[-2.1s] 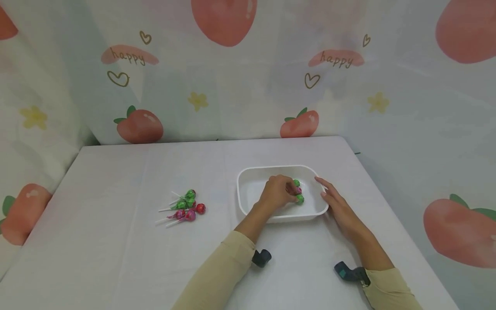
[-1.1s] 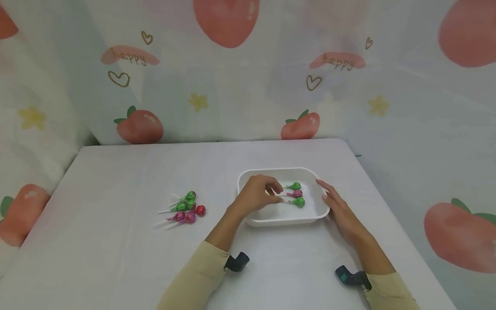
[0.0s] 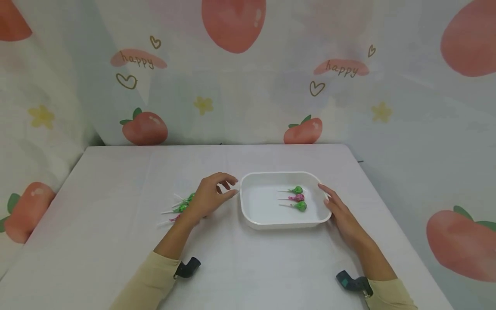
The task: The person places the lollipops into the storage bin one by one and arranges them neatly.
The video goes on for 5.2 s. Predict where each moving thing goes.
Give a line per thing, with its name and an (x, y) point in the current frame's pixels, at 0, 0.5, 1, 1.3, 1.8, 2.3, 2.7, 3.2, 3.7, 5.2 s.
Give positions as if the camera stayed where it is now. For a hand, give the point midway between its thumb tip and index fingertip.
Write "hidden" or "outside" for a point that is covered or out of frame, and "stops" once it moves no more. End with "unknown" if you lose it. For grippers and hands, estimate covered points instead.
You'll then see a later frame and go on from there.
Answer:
green lollipop: (191, 196) (191, 196) (191, 196) (186, 194) (187, 194) (187, 191) (189, 187) (200, 183) (220, 177) (281, 196)
left hand: (246, 187) (217, 197) (206, 194) (200, 193) (198, 195) (200, 193) (203, 190) (213, 184) (233, 180) (292, 199)

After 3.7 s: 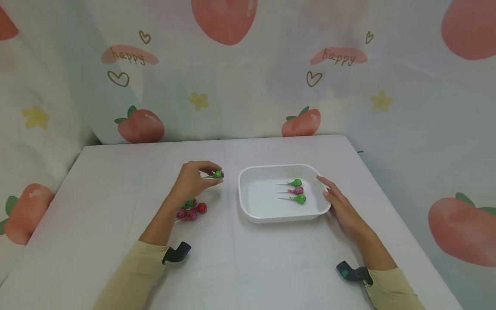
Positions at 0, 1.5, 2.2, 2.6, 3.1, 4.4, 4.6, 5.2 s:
green lollipop: (217, 174) (278, 191) (296, 199) (302, 202) (307, 205) (302, 204) stops
left hand: (231, 176) (291, 193) (307, 201) (314, 203) (319, 206) (312, 204) stops

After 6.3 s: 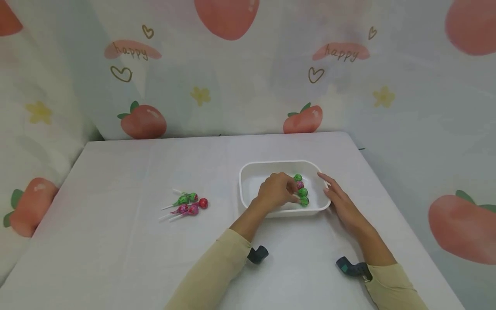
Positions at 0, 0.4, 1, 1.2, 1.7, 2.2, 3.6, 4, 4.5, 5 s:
red lollipop: (202, 203) (202, 203) (202, 203) (202, 203) hidden hidden (199, 201) (201, 197) (207, 194) (218, 189)
left hand: (306, 197) (295, 198) (284, 201) (274, 198) (235, 194) (215, 196) (210, 203) (213, 199) (218, 195) (229, 191)

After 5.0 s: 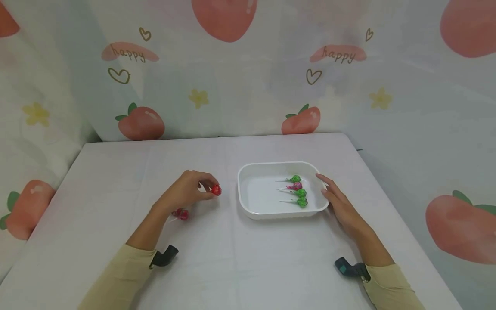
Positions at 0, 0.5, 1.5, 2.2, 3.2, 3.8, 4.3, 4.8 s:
red lollipop: (215, 190) (230, 185) (263, 190) (285, 196) (306, 203) (310, 207) stops
left hand: (226, 192) (241, 187) (273, 192) (295, 198) (315, 204) (312, 206) (311, 205) (298, 200)

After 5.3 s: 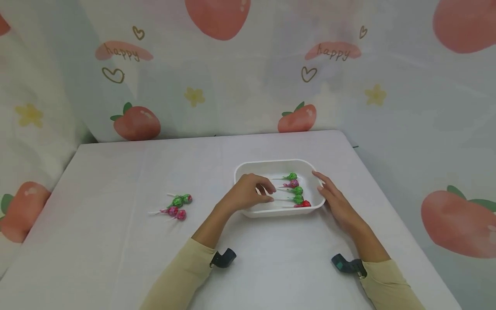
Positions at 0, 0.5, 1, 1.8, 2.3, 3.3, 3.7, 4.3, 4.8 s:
green lollipop: (187, 199) (187, 199) (187, 199) (187, 199) (187, 199) (187, 200) (187, 197) (195, 186) (207, 179)
left hand: (282, 196) (275, 198) (254, 196) (203, 194) (195, 196) (199, 201) (199, 198) (207, 188) (219, 182)

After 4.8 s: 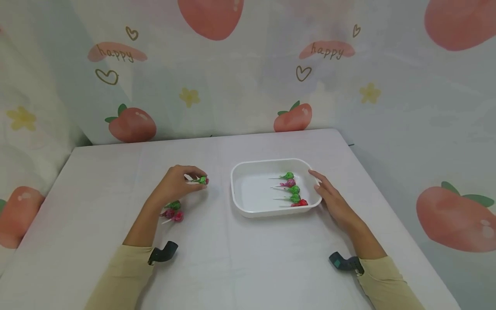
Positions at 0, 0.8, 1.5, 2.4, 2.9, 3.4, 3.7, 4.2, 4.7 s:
green lollipop: (203, 180) (225, 176) (251, 177) (267, 177) (267, 179) (266, 179) stops
left hand: (215, 182) (237, 177) (263, 179) (279, 179) (279, 180) (276, 179) stops

